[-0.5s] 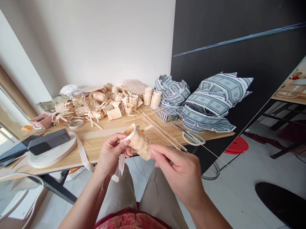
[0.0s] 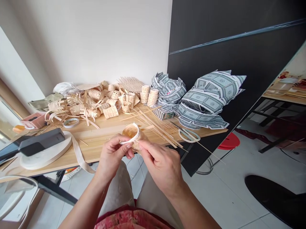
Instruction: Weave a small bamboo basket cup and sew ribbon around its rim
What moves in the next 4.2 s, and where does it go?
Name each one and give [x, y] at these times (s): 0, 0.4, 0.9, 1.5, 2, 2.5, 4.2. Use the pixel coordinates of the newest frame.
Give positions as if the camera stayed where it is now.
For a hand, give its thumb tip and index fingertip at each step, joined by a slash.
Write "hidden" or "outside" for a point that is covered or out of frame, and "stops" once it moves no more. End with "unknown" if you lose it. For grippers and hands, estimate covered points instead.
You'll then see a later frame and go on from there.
small woven bamboo cup with white ribbon rim: [131, 136] [132, 136] [130, 133] [133, 136] [134, 139] [133, 142] [136, 156]
sewing needle with dark thread: [137, 141] [137, 141] [140, 144] [140, 151] [142, 152] [141, 151] [232, 130]
left hand: [132, 143]/[132, 142] [133, 143]/[133, 144] [133, 145]/[137, 144] [131, 147]/[139, 145] [133, 150]/[138, 149] [136, 157]/[140, 157] [136, 154]/[138, 155]
right hand: [143, 144]/[137, 151] [145, 146]/[138, 153] [148, 146]/[144, 155] [145, 151]/[142, 153] [147, 149]/[145, 151] [146, 146]/[145, 154] [238, 122]/[246, 118]

